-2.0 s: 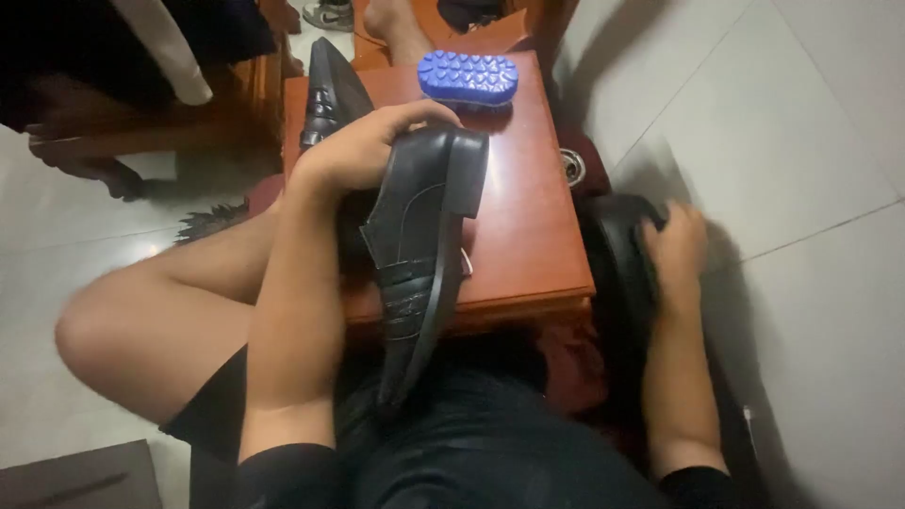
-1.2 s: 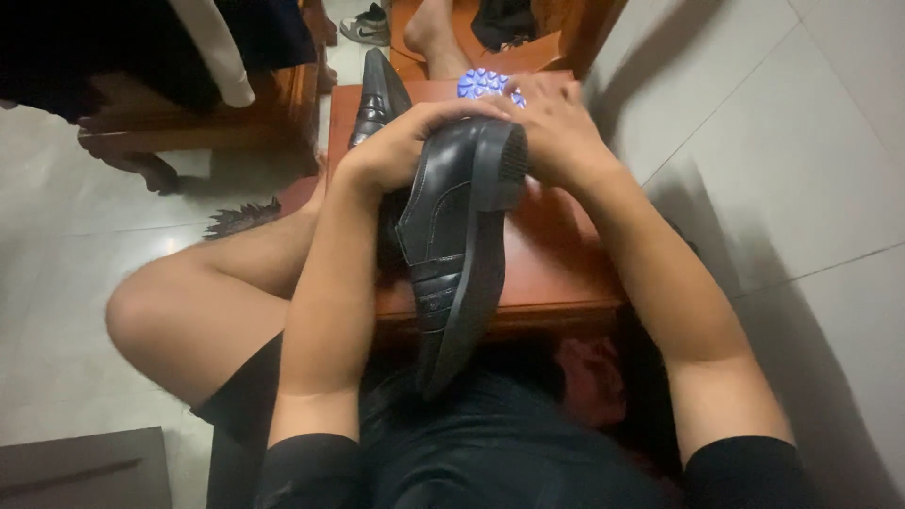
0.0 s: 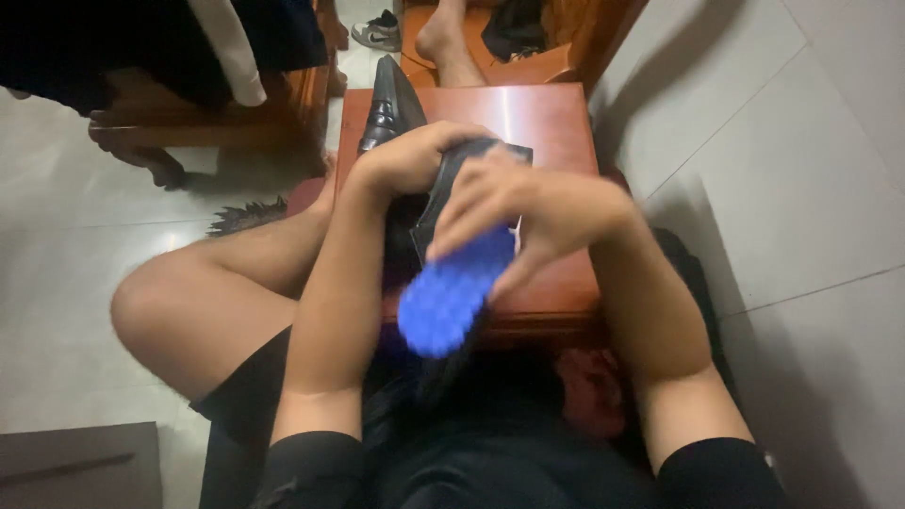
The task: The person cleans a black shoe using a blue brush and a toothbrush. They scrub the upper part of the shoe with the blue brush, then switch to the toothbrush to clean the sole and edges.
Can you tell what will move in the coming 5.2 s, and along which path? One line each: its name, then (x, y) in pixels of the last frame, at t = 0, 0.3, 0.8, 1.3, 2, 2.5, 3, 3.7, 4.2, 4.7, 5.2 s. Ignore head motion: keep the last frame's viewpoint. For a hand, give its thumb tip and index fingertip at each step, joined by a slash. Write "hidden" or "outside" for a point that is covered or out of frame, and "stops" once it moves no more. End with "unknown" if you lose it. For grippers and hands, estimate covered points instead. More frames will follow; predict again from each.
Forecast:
black leather dress shoe: (445, 205) (462, 270) (451, 336) (463, 311) (465, 271) (473, 249) (529, 255) (553, 291) (568, 274) (589, 244) (592, 230)
blue scrub brush: (457, 287) (461, 197) (452, 262) (446, 251) (476, 192) (489, 127) (510, 75) (519, 142) (499, 149) (598, 66) (598, 45)
left hand: (447, 166)/(499, 142) (473, 178)/(502, 162) (460, 172)/(498, 152) (475, 188)/(499, 157) (484, 181)/(508, 152) (485, 172)/(508, 126) (466, 150)/(499, 137) (468, 152)/(497, 167) (472, 140)/(469, 171) (476, 122)/(464, 151) (484, 162)/(504, 63)
right hand: (496, 303)/(432, 259) (482, 230)/(461, 188) (496, 294)/(449, 254) (475, 281)/(421, 238) (500, 224)/(467, 183) (525, 136)/(487, 89) (567, 73)/(519, 56) (580, 89)/(534, 87) (546, 80)/(506, 94) (618, 56)/(560, 59) (645, 53)/(567, 38)

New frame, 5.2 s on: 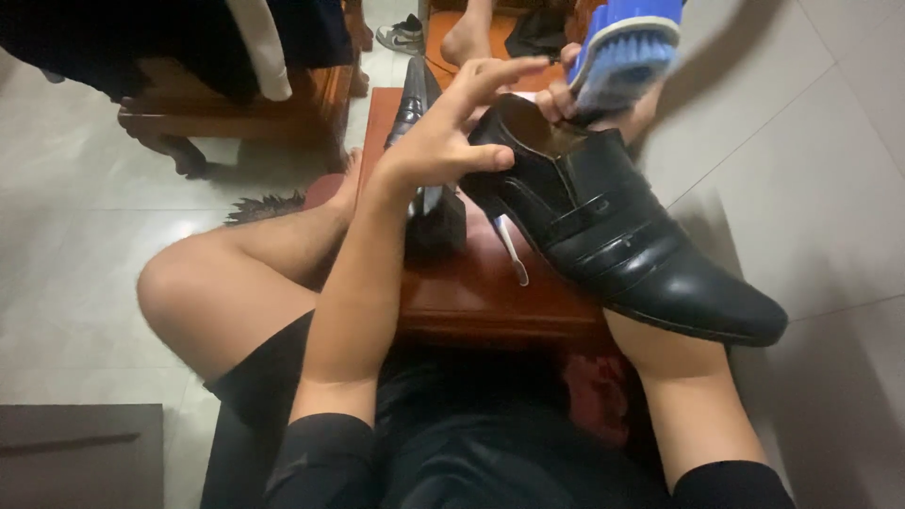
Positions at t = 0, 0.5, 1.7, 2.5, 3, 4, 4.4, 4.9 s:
black leather dress shoe: (611, 233) (532, 246) (534, 256) (541, 259) (531, 256) (495, 207) (481, 201) (499, 211)
blue scrub brush: (626, 54) (584, 93) (490, 180) (482, 209) (503, 181) (532, 281) (522, 268) (547, 309)
left hand: (512, 158)/(537, 64) (497, 134)/(484, 132) (514, 154)/(523, 162) (516, 175)/(533, 128) (517, 141)/(517, 155) (531, 138)/(537, 158) (520, 141)/(524, 161) (518, 141)/(524, 167)
right hand: (673, 64)/(596, 45) (638, 31)/(585, 55) (504, 213)/(495, 174) (501, 234)/(469, 196) (520, 203)/(515, 178) (562, 297)/(542, 271) (550, 288)/(519, 257) (595, 327)/(535, 307)

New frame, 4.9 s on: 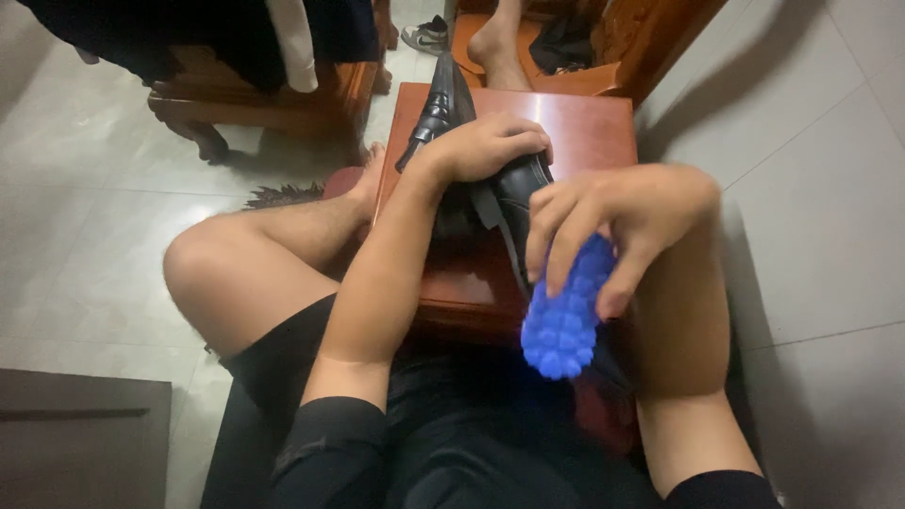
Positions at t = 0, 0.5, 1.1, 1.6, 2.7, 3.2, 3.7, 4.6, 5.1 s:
black leather dress shoe: (520, 209) (552, 256) (519, 214) (520, 212) (518, 230) (546, 237) (523, 238) (521, 262) (520, 277)
blue scrub brush: (567, 304) (513, 196) (572, 271) (568, 242) (596, 205) (674, 295) (602, 238) (585, 204) (575, 211)
left hand: (545, 140)/(547, 167) (534, 156)/(542, 162) (558, 139)/(565, 150) (550, 135)/(549, 159) (494, 74)/(491, 113) (509, 87)/(499, 121) (511, 93)/(496, 124) (515, 100)/(504, 125) (522, 106)/(515, 131)
right hand: (614, 324)/(555, 302) (533, 213)/(514, 180) (595, 290)/(575, 261) (602, 260)/(558, 231) (672, 229)/(617, 187) (729, 303)/(689, 287) (652, 259)/(617, 237) (637, 220)/(588, 174) (625, 224)/(573, 183)

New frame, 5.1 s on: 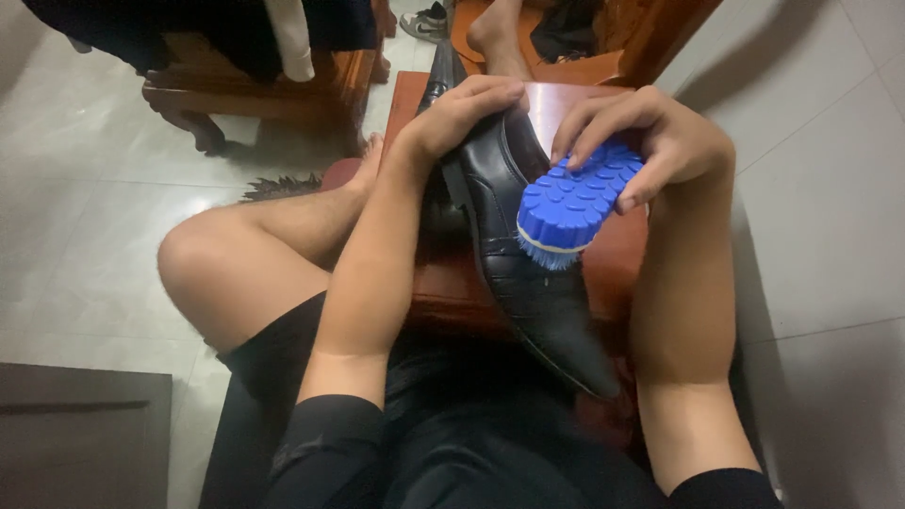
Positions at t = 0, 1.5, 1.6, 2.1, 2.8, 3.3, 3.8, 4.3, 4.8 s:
black leather dress shoe: (520, 269) (551, 265) (558, 265) (565, 271) (556, 255) (560, 260) (567, 272) (564, 257) (569, 269)
blue scrub brush: (577, 201) (526, 195) (530, 200) (539, 212) (521, 195) (519, 203) (535, 223) (520, 208) (534, 221)
left hand: (523, 92)/(515, 119) (534, 113)/(532, 133) (536, 110)/(526, 132) (540, 118)/(533, 140) (535, 112)/(537, 134) (536, 114)/(535, 139) stops
right hand: (629, 215)/(575, 173) (563, 214)/(531, 174) (565, 220)/(533, 180) (573, 233)/(533, 192) (549, 227)/(533, 200) (546, 234)/(530, 211) (566, 255)/(547, 233) (544, 244)/(530, 223) (568, 251)/(548, 230)

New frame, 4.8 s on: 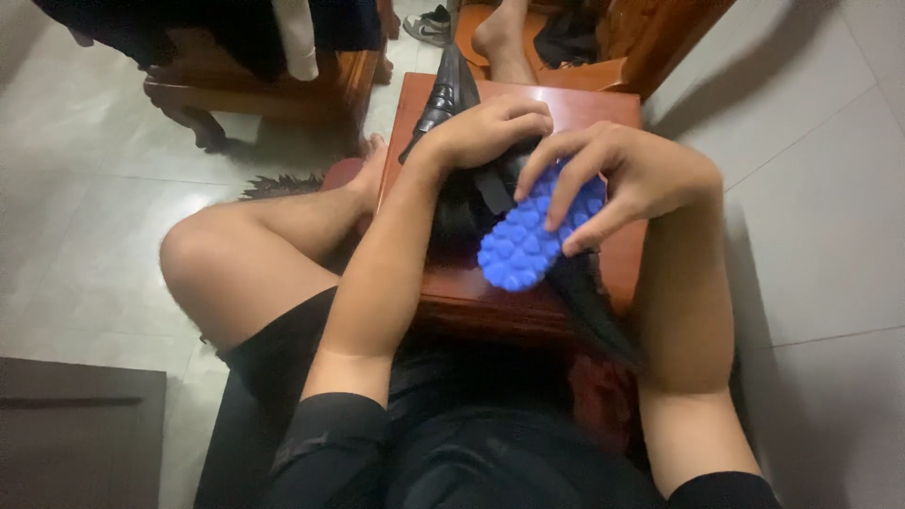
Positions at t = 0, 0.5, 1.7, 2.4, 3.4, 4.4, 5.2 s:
black leather dress shoe: (573, 274) (570, 272) (597, 207) (663, 147) (525, 212) (536, 217) (529, 202)
blue scrub brush: (542, 226) (553, 210) (589, 66) (576, 38) (567, 136) (571, 166) (598, 175)
left hand: (548, 124)/(542, 144) (549, 125)/(538, 143) (527, 77)/(554, 85) (513, 77)/(536, 107) (487, 112)/(477, 136) (491, 106)/(497, 102) (492, 108)/(499, 104)
right hand: (576, 257)/(555, 235) (588, 236)/(567, 209) (658, 45)/(625, 60) (610, 46)/(583, 36) (610, 153)/(576, 90) (571, 212)/(536, 133) (600, 216)/(569, 130)

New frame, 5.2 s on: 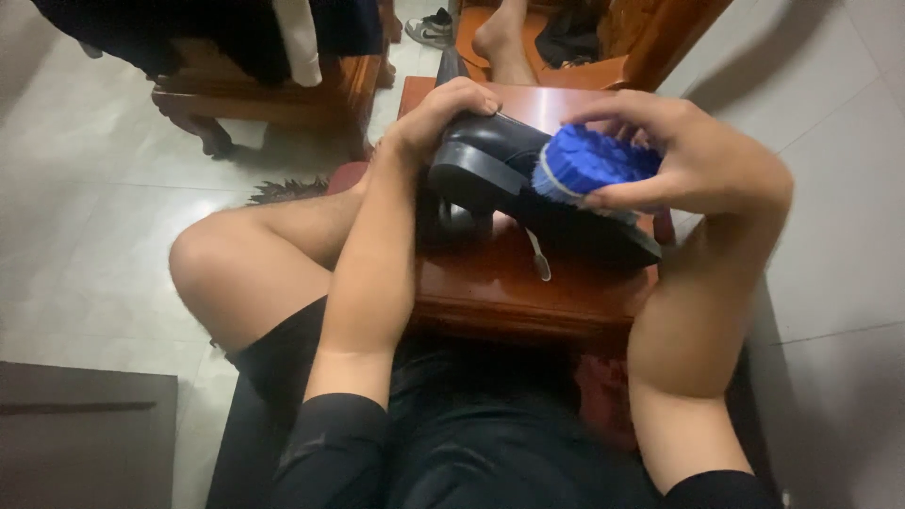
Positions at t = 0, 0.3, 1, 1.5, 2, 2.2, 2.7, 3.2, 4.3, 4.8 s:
black leather dress shoe: (530, 198) (532, 203) (529, 207) (533, 199) (532, 205) (533, 204) (535, 199) (534, 198) (540, 191) (542, 181)
blue scrub brush: (597, 168) (540, 136) (539, 147) (587, 165) (544, 143) (573, 154) (574, 153) (573, 151) (576, 120) (573, 96)
left hand: (490, 105)/(498, 101) (497, 111)/(505, 121) (489, 109)/(497, 113) (493, 110)/(498, 109) (496, 111)/(491, 130) (495, 109)/(500, 105) (492, 110)/(501, 112) (495, 110)/(500, 111) (503, 108)/(493, 128) (503, 96)/(516, 102)
right hand: (600, 209)/(567, 124) (514, 179)/(515, 93) (514, 191)/(508, 106) (584, 194)/(563, 120) (524, 182)/(514, 106) (562, 186)/(547, 118) (559, 174)/(550, 118) (562, 171)/(549, 113) (561, 145)/(573, 63) (563, 122)/(566, 46)

